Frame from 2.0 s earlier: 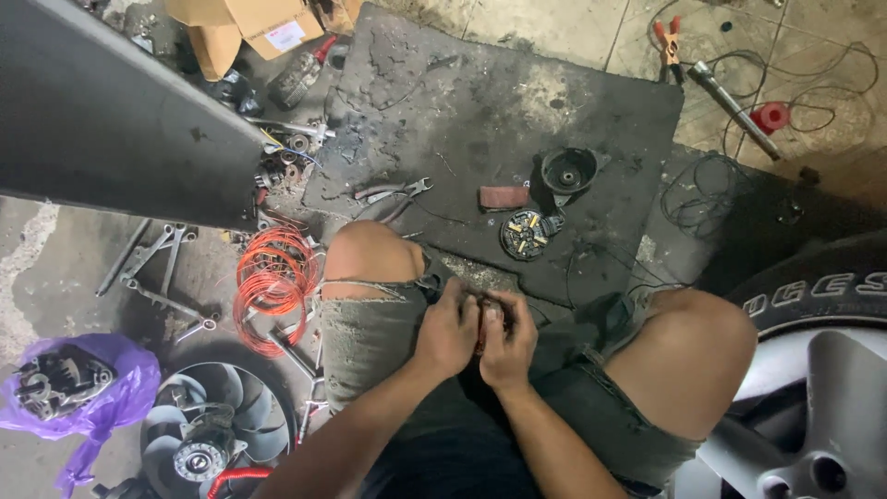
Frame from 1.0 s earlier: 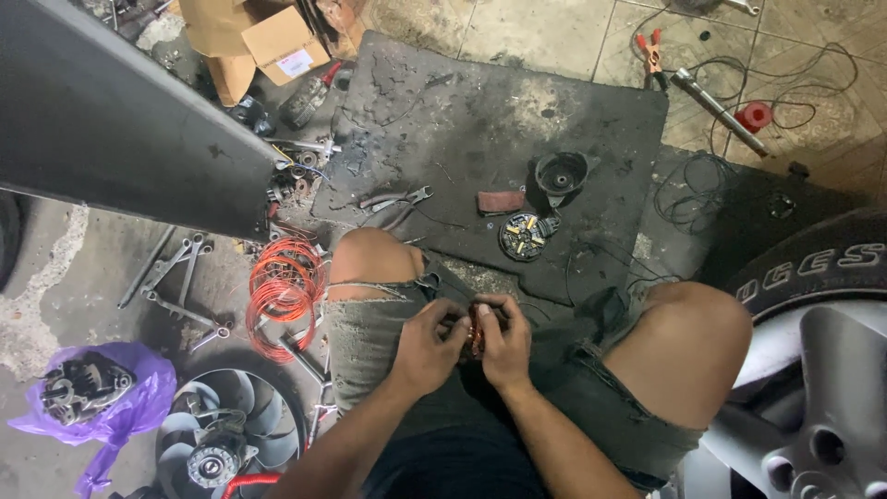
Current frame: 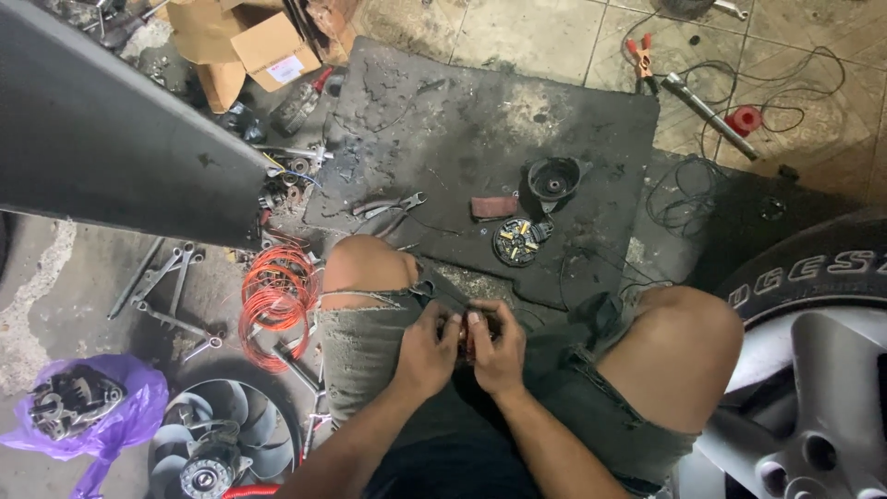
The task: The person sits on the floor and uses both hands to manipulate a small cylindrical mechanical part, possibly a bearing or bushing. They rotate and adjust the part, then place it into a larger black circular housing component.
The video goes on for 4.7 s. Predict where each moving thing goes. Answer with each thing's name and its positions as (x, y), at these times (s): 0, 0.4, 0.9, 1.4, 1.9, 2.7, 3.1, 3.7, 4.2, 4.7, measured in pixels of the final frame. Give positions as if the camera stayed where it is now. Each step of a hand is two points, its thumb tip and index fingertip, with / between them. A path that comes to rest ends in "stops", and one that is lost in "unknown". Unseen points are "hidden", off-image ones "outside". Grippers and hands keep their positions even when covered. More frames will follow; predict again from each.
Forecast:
left hand: (457, 318)/(454, 319) (458, 320)/(459, 316) (459, 318)/(457, 315) (459, 318)/(460, 313) (458, 312)/(462, 307) (464, 338)/(460, 328) (460, 345)/(461, 330) (460, 358)/(467, 339) (459, 363)/(471, 350) (452, 354)/(455, 336)
right hand: (473, 317)/(470, 309) (475, 316)/(470, 310) (474, 313)/(468, 315) (471, 314)/(468, 306) (472, 318)/(470, 308) (475, 312)/(458, 319) (472, 311)/(455, 316) (472, 308)/(451, 317) (471, 305)/(453, 324) (456, 314)/(444, 331)

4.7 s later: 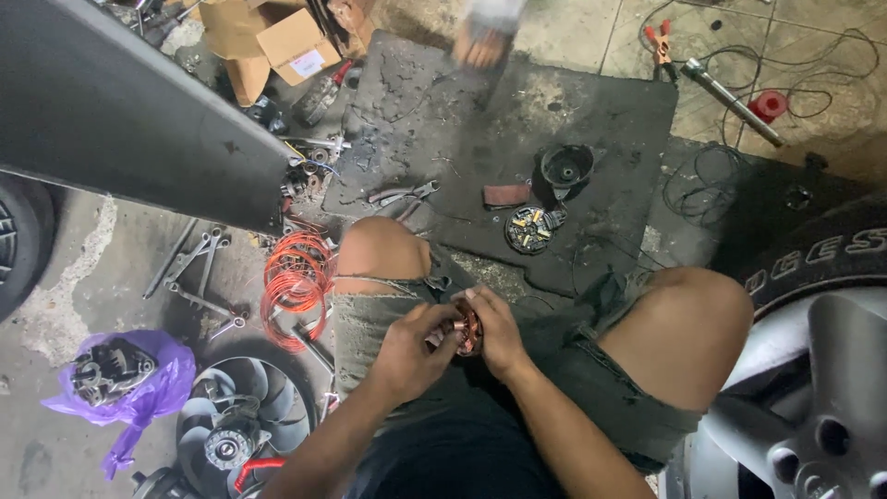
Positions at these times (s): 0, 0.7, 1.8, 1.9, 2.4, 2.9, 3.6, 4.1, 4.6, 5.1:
copper-wound motor armature: (467, 328) (471, 345) (482, 352) (482, 346) (486, 330) (479, 331) (488, 346) (412, 390) (397, 395) (398, 395)
black circular motor housing: (567, 166) (567, 166) (567, 166) (567, 166) (567, 166) (567, 166) (586, 192) (468, 348) (469, 331) (469, 329)
left hand: (457, 334)/(460, 318) (464, 353)/(458, 334) (471, 374)/(476, 347) (468, 367)/(473, 339) (480, 335)/(479, 320) (472, 315)/(471, 320) (481, 334)/(478, 336) (411, 382)/(404, 371) (399, 385)/(376, 384) (400, 384)/(378, 381)
right hand: (463, 296)/(451, 313) (475, 315)/(459, 315) (487, 307)/(460, 330) (488, 309)/(463, 321) (503, 311)/(489, 302) (500, 274)/(502, 275) (603, 200)/(613, 192) (497, 339)/(504, 325) (475, 329)/(506, 306) (472, 324)/(504, 305)

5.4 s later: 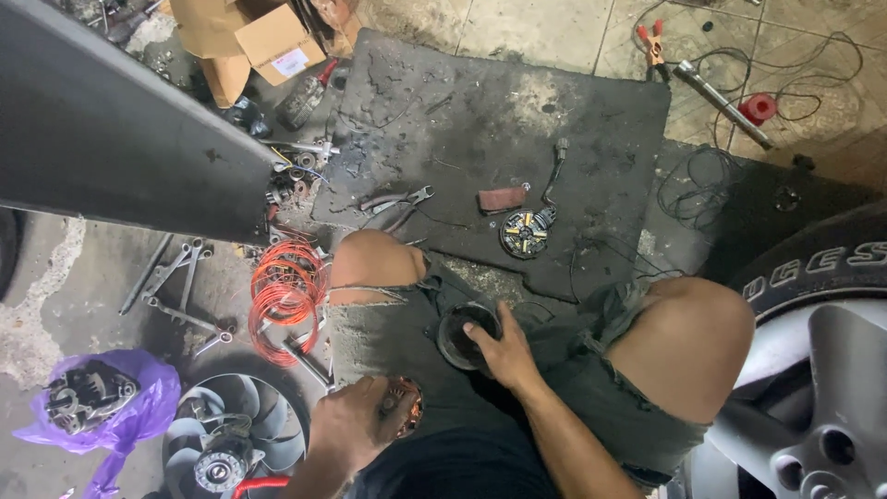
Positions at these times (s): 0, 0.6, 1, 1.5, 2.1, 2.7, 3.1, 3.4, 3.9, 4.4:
copper-wound motor armature: (405, 406) (403, 404) (406, 402) (406, 401) (406, 401) (404, 403) (409, 409) (447, 359) (454, 339) (452, 332)
left hand: (408, 398)/(385, 397) (409, 396)/(390, 392) (410, 395)/(394, 388) (411, 393)/(392, 391) (411, 392)/(394, 387) (408, 394)/(394, 386) (408, 400)/(397, 396) (447, 354)/(422, 365) (462, 338)/(436, 350) (461, 337)/(436, 340)
right hand: (471, 330)/(501, 308) (471, 331)/(501, 311) (472, 328)/(500, 309) (470, 328)/(501, 309) (471, 327)/(500, 308) (473, 327)/(497, 306) (476, 319)/(490, 307) (487, 309)/(458, 304) (471, 304)/(459, 302) (470, 312)/(455, 300)

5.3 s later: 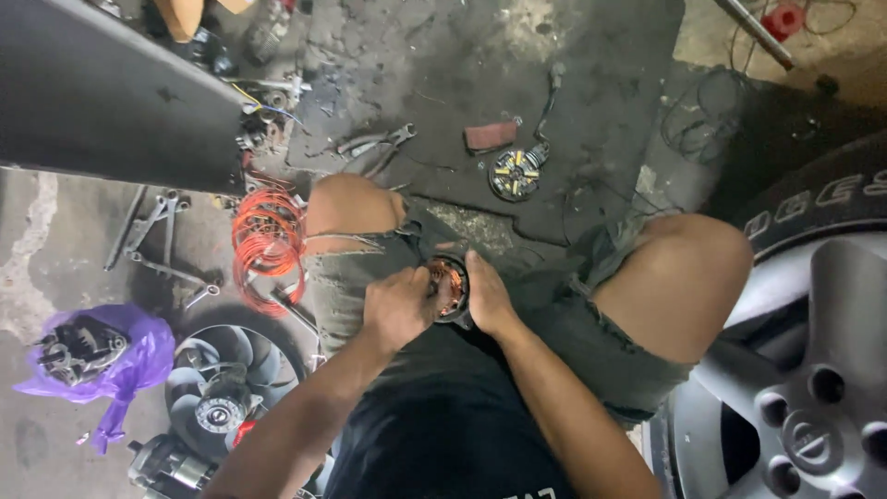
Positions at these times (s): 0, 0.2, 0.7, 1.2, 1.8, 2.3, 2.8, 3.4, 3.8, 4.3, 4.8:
copper-wound motor armature: (446, 288) (441, 288) (444, 293) (446, 299) (429, 296) (436, 292) (433, 288) (433, 289) (438, 289) stops
left hand: (443, 288)/(422, 294) (445, 285)/(420, 298) (439, 287)/(423, 296) (445, 290)/(424, 305) (430, 289)/(409, 312) (443, 282)/(418, 303) (437, 276)/(413, 296) (440, 283)/(418, 300) (439, 286)/(423, 297) (448, 282)/(425, 292) (455, 234)/(449, 228)
right hand: (454, 249)/(446, 246) (454, 247)/(446, 243) (457, 258)/(448, 252) (462, 261)/(450, 255) (457, 253)/(436, 246) (461, 258)/(435, 253) (459, 259)/(433, 251) (458, 259)/(428, 254) (462, 263)/(433, 256) (462, 260)/(439, 252) (468, 262)/(454, 250)

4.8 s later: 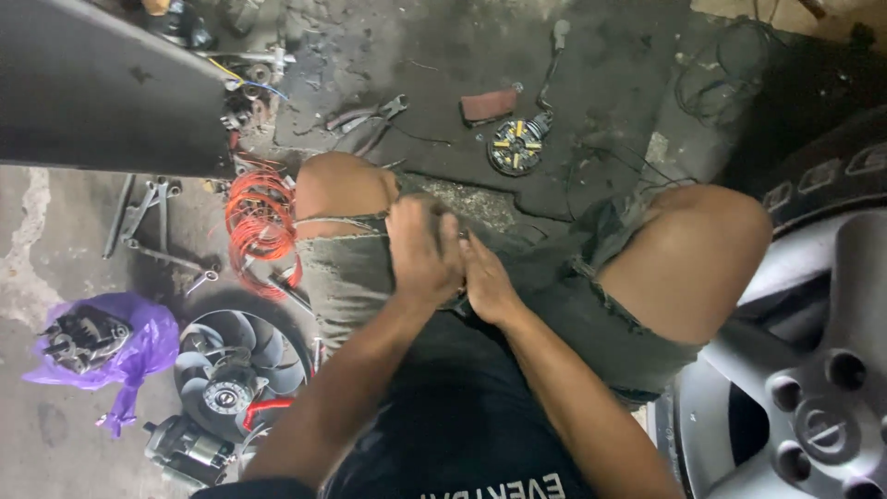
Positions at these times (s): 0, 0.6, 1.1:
black circular motor housing: (459, 280) (445, 272) (441, 272)
left hand: (456, 217)/(449, 210) (452, 274)/(420, 276) (441, 271)/(424, 278)
right hand: (472, 245)/(458, 230) (455, 242)/(428, 231) (457, 241)/(429, 236)

